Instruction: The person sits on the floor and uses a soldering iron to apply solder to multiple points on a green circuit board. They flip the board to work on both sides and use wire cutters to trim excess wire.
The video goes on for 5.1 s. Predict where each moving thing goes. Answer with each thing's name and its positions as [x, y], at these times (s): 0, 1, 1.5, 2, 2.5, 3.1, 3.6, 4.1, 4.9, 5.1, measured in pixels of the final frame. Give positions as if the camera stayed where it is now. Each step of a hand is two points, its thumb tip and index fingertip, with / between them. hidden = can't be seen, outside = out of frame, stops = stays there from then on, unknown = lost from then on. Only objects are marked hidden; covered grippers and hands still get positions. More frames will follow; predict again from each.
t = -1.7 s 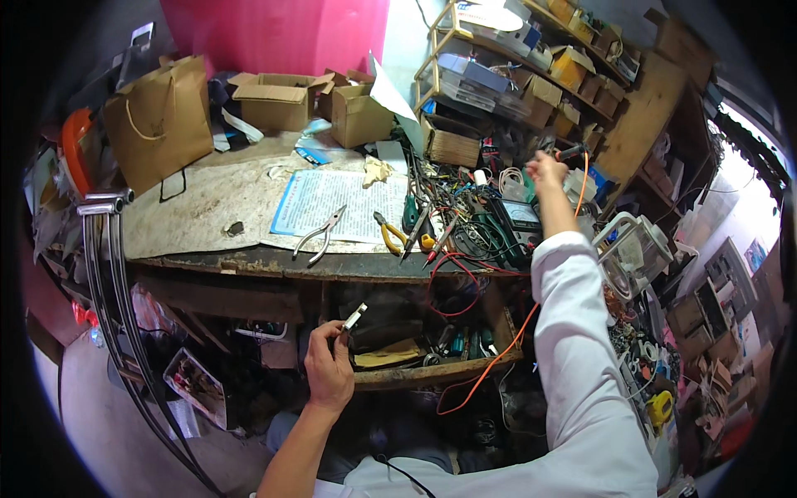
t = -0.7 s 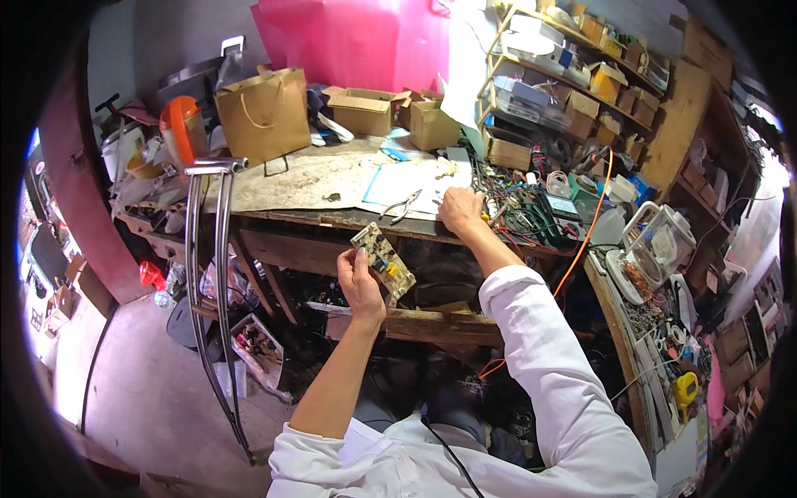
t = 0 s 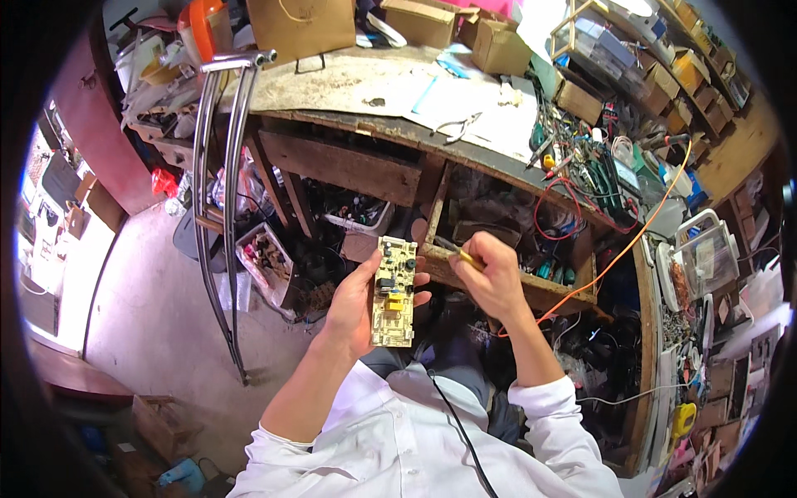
small circuit board: [395, 293] [395, 312] [393, 323] [390, 322] [390, 328] [390, 330] [395, 332] [441, 268] [493, 161] [494, 162]
yellow-handled wire cutters: [458, 253] [426, 288] [425, 299] [431, 298] [420, 301] [430, 312] [426, 316] [464, 238] [502, 151] [499, 152]
left hand: [372, 251]/[408, 251] [384, 266]/[410, 277] [393, 276]/[418, 294] [382, 268]/[424, 294] [391, 275]/[422, 306] [418, 320]/[422, 307] [421, 319]/[428, 309] [457, 260]/[449, 229] [496, 161]/[485, 150] [498, 161]/[484, 151]
right hand: [456, 259]/[479, 261] [442, 302]/[448, 300] [448, 314]/[453, 312] [450, 309]/[456, 304] [440, 313]/[447, 306] [442, 317]/[448, 314] [441, 321]/[446, 317] [480, 270]/[483, 265] [504, 162]/[510, 160] [504, 166]/[510, 167]

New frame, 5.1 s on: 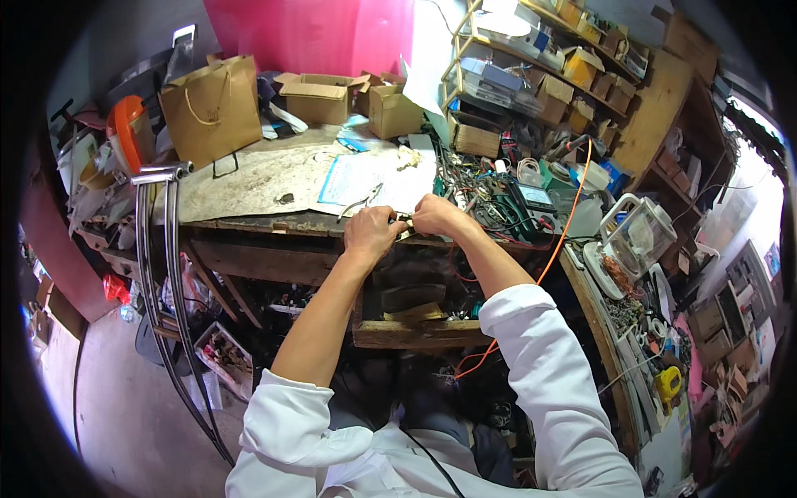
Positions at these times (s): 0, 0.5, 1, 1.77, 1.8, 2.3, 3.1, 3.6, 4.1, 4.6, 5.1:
small circuit board: [402, 229] [400, 230] [404, 218] [347, 201] stops
yellow-handled wire cutters: [406, 218] [406, 218] [425, 216] [415, 288] [413, 292] [395, 325] [383, 361] [387, 370] [384, 382] [377, 400] [377, 395]
tiny electronic component: hidden hidden hidden [399, 279] [399, 283] [371, 316] [361, 348] [363, 358] [363, 370] [355, 388] [354, 391]
left hand: [407, 226]/[394, 219] [406, 226]/[393, 218] [401, 218]/[393, 210] [397, 283]/[395, 276] [395, 286]/[393, 280] [361, 302]/[367, 302] [350, 348]/[354, 341] [362, 363]/[358, 346] [362, 376]/[358, 358] [354, 392]/[357, 390] [348, 393]/[350, 388]
right hand: [416, 227]/[423, 225] [420, 230]/[425, 229] [439, 228]/[437, 226] [423, 297]/[426, 293] [421, 301]/[424, 297] [405, 336]/[413, 331] [387, 372]/[403, 369] [395, 384]/[400, 380] [393, 394]/[402, 390] [384, 410]/[393, 408] [376, 411]/[374, 404]

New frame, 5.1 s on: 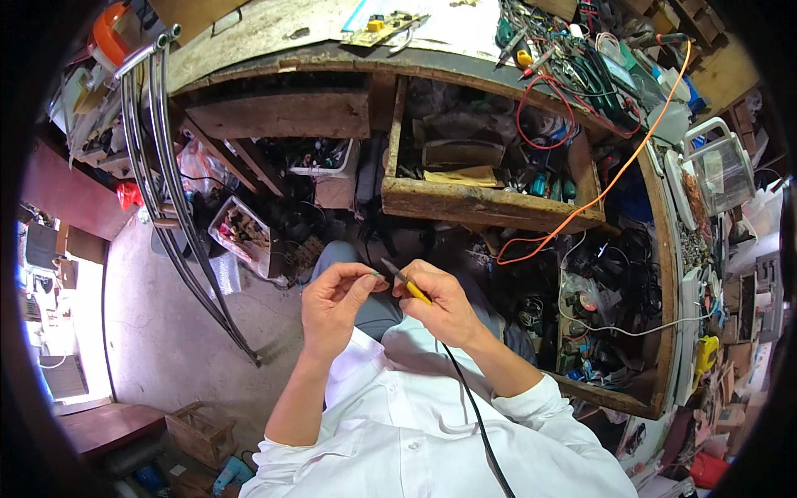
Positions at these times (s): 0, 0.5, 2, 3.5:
yellow-handled wire cutters: [407, 283] [421, 264] [402, 281] [402, 294]
right hand: [404, 304]/[402, 295] [394, 282]/[401, 278] [394, 298]/[411, 296] [396, 306]/[408, 313]

